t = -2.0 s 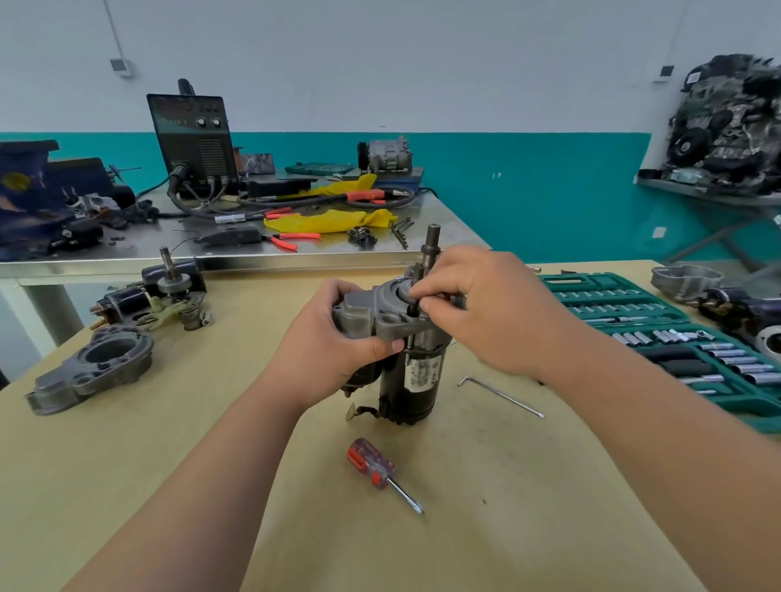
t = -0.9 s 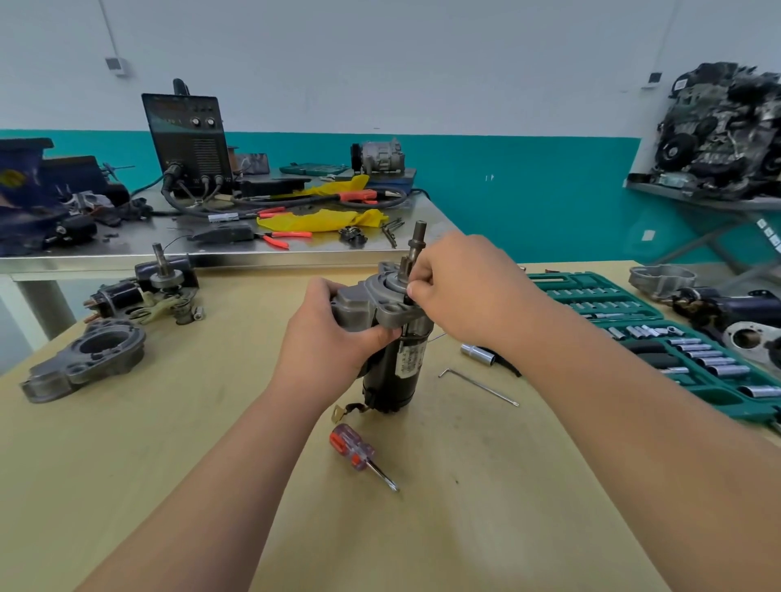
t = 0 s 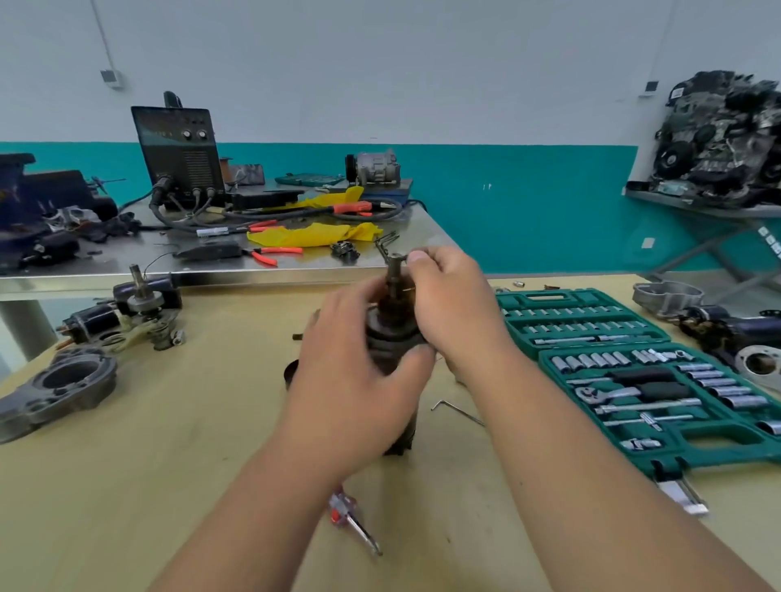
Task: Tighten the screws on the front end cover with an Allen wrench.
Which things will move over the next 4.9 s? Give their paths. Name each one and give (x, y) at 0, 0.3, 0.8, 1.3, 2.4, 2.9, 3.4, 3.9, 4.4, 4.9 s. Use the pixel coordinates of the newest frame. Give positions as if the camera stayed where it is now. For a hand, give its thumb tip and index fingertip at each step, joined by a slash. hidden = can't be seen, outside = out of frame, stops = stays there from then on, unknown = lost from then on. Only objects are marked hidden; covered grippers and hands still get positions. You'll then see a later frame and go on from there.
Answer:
starter motor: (393, 354) (392, 380) (395, 387) (394, 396) (398, 429) (403, 397) (403, 400) (407, 394) (399, 399) (400, 389)
black Allen wrench: (454, 226) (440, 228) (433, 232) (408, 235) hidden (466, 283) (447, 301) (432, 320) (458, 392) (474, 436)
left hand: (417, 346)/(404, 275) (398, 291)/(389, 265) (404, 305)/(405, 273) (398, 305)/(419, 295) (403, 314)/(416, 289) (415, 338)/(420, 324) (403, 349)/(412, 340) (408, 336)/(422, 325) (414, 331)/(419, 317) (408, 309)/(416, 310)
right hand: (410, 249)/(398, 266) (449, 223)/(432, 227) (438, 229)/(434, 234) (416, 231)/(381, 226) (424, 228)/(404, 237) (475, 202)/(465, 220) (445, 229)/(446, 257) (412, 241)/(387, 246) (401, 224)/(384, 239) (457, 372)/(443, 381)

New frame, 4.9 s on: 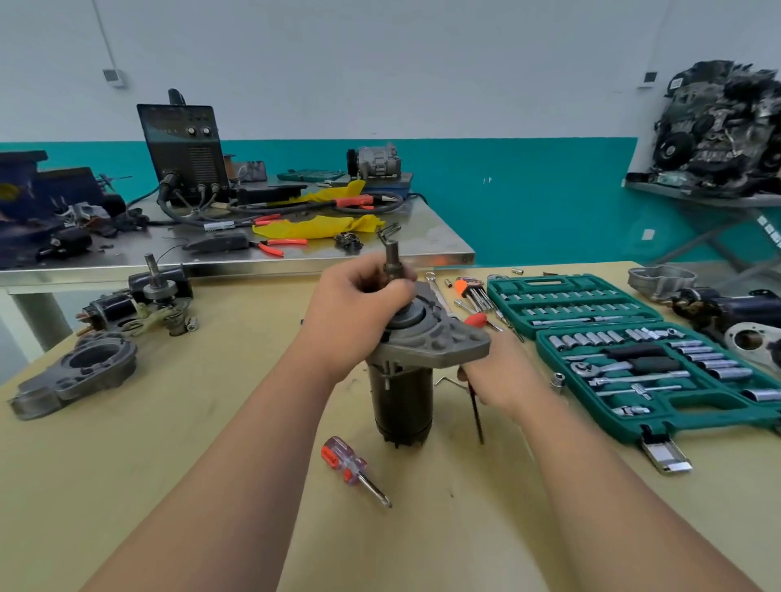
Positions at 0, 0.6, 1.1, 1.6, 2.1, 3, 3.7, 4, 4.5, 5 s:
starter motor: (406, 354) (332, 401) (324, 407) (327, 420) (320, 411) (293, 412) (305, 409) (306, 408) (303, 407) (278, 339)
black Allen wrench: (475, 409) hidden hidden hidden hidden (420, 404) stops
small screw: hidden hidden (404, 336) (404, 336) (404, 336) (404, 336) (363, 321) (337, 312) (323, 316) (330, 260)
left hand: (413, 283)/(420, 281) (261, 349)/(292, 362) (257, 377)/(262, 385) (259, 389)/(262, 396) (255, 376)/(243, 378) (198, 346)/(194, 336) (221, 341)/(228, 339) (222, 350)/(228, 346) (238, 372)/(245, 374) (237, 275)/(249, 272)
right hand: (459, 348)/(445, 356) (369, 374)/(364, 335) (396, 385)/(370, 371) (396, 385)/(378, 385) (388, 388)/(382, 364) (453, 344)/(463, 326) (370, 316)/(366, 327) (341, 304)/(332, 311) (332, 305)/(317, 316) (351, 246)/(338, 246)

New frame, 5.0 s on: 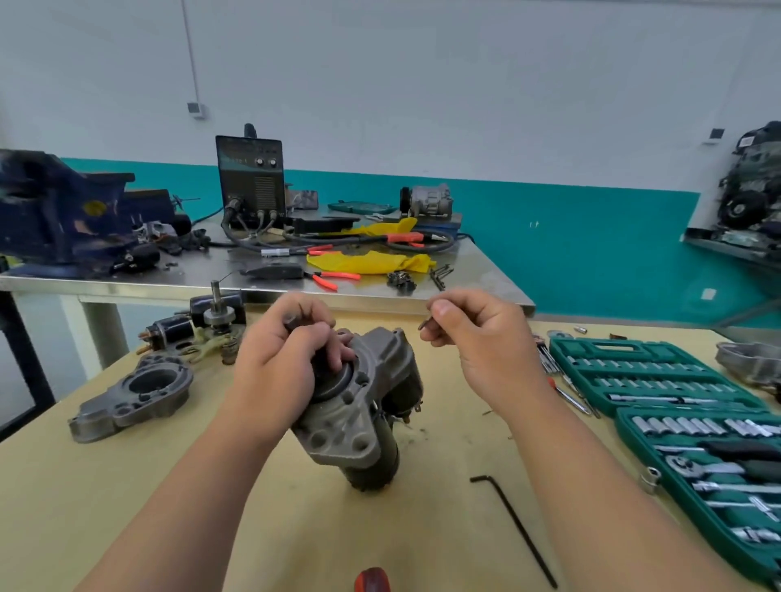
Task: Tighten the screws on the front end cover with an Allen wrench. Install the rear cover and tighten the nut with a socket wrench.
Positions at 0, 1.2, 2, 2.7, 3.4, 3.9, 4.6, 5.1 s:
starter motor: (356, 403) (387, 407) (397, 402) (385, 403) (355, 425) (361, 437) (348, 450) (350, 438)
small screw: (425, 323) hidden hidden (600, 429) hidden hidden hidden hidden
left hand: (320, 326)/(335, 327) (380, 324)/(393, 329) (400, 323)/(417, 327) (371, 308)/(387, 321) (242, 355)/(282, 383) (268, 381)/(290, 397) (247, 391)/(284, 377) (263, 391)/(286, 399)
right hand: (435, 303)/(424, 303) (428, 323)/(423, 334) (592, 403)/(587, 405) (452, 359)/(431, 355) (362, 387)/(376, 355) (421, 378)/(424, 381) (558, 419)/(559, 437) (477, 433)/(504, 388)

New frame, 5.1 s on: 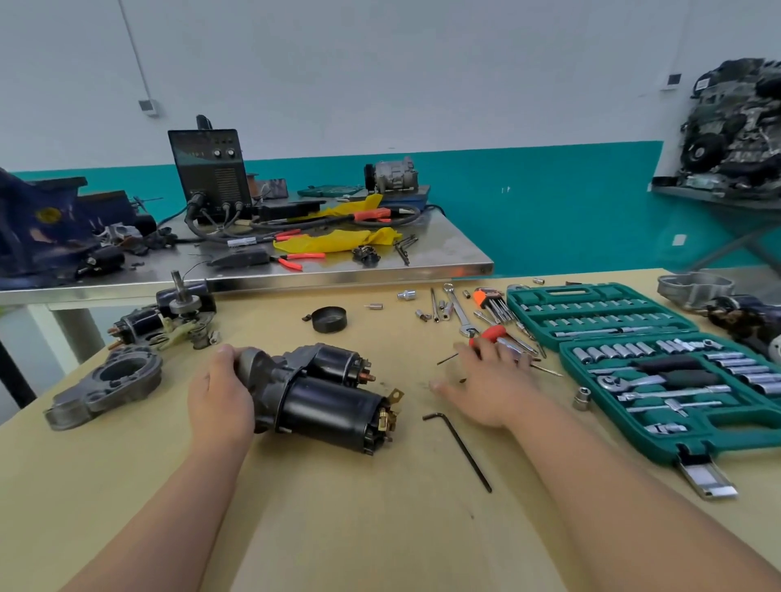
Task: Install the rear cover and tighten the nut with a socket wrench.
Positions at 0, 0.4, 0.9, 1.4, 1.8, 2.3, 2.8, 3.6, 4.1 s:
starter motor: (315, 398) (322, 399) (301, 390) (283, 385) (276, 380) (262, 374) stops
round black rear cover: (328, 320) (328, 320) (328, 320) (301, 304) (342, 323) (335, 387) (394, 394) (435, 354) (428, 359)
left hand: (219, 360)/(242, 365) (226, 356)/(246, 356) (202, 348)/(223, 348) (184, 357)/(207, 343) (184, 346)/(205, 341) (380, 460)/(379, 390) (396, 437)/(383, 408) (436, 378)/(428, 343) (431, 382)/(425, 343)

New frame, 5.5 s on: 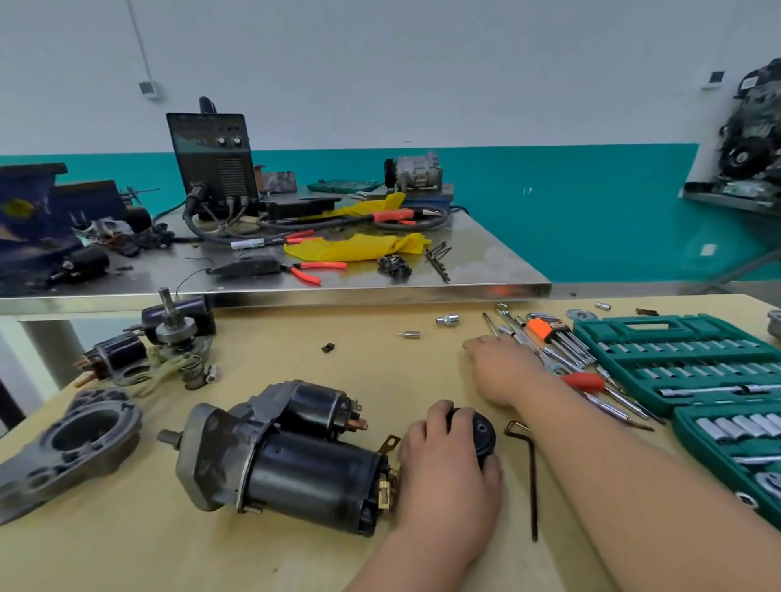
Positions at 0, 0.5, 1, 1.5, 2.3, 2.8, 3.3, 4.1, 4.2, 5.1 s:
starter motor: (287, 458) (287, 458) (287, 458) (285, 463) (260, 497) (236, 507) (230, 517) (236, 469) (237, 470) (231, 475)
small nut: hidden hidden hidden (358, 425) hidden hidden hidden hidden hidden (325, 507)
left hand: (490, 447)/(472, 403) (489, 455)/(485, 399) (409, 436)/(423, 407) (317, 443)/(324, 448) (271, 434)/(265, 480) (234, 409)/(232, 443) (283, 438)/(282, 444) (318, 492)/(309, 406) (307, 484)/(305, 412) (298, 485)/(305, 414)
right hand: (488, 360)/(468, 344) (514, 388)/(493, 372) (489, 360)/(485, 381) (361, 422)/(354, 417) (425, 435)/(398, 445) (307, 573)/(314, 566) (306, 522)/(318, 526) (381, 483)/(359, 476) (382, 488)/(357, 482) (328, 513)/(317, 510)

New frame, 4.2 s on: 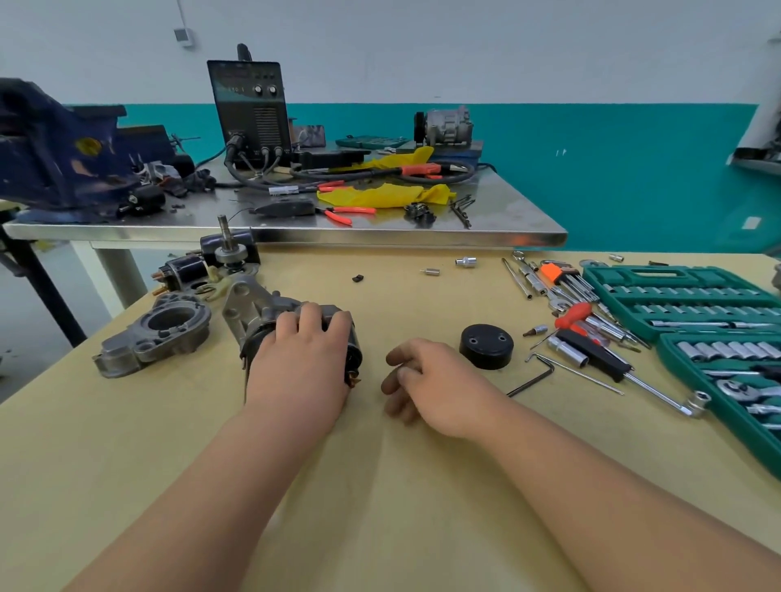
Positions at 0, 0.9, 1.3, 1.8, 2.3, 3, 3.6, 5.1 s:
starter motor: (293, 344) (286, 347) (286, 349) (281, 341) (300, 356) (312, 344) stops
small nut: hidden (359, 376) (352, 377) (363, 378) (363, 361) (372, 346) hidden hidden
long chrome socket: (566, 352) (566, 352) (566, 352) (566, 352) (566, 352) (566, 352) (566, 352) (420, 350)
left hand: (345, 360)/(345, 307) (339, 359)/(346, 308) (340, 360)/(345, 304) (342, 352)/(339, 313) (336, 303)/(335, 292) (343, 295)/(347, 289) (342, 296)/(347, 290) (348, 298)/(348, 290)
right hand: (403, 369)/(384, 362) (361, 380)/(353, 379) (354, 385)/(348, 384) (359, 377)/(356, 372) (359, 356)/(365, 360) (369, 337)/(381, 324) (386, 326)/(385, 318) (417, 335)/(422, 338)

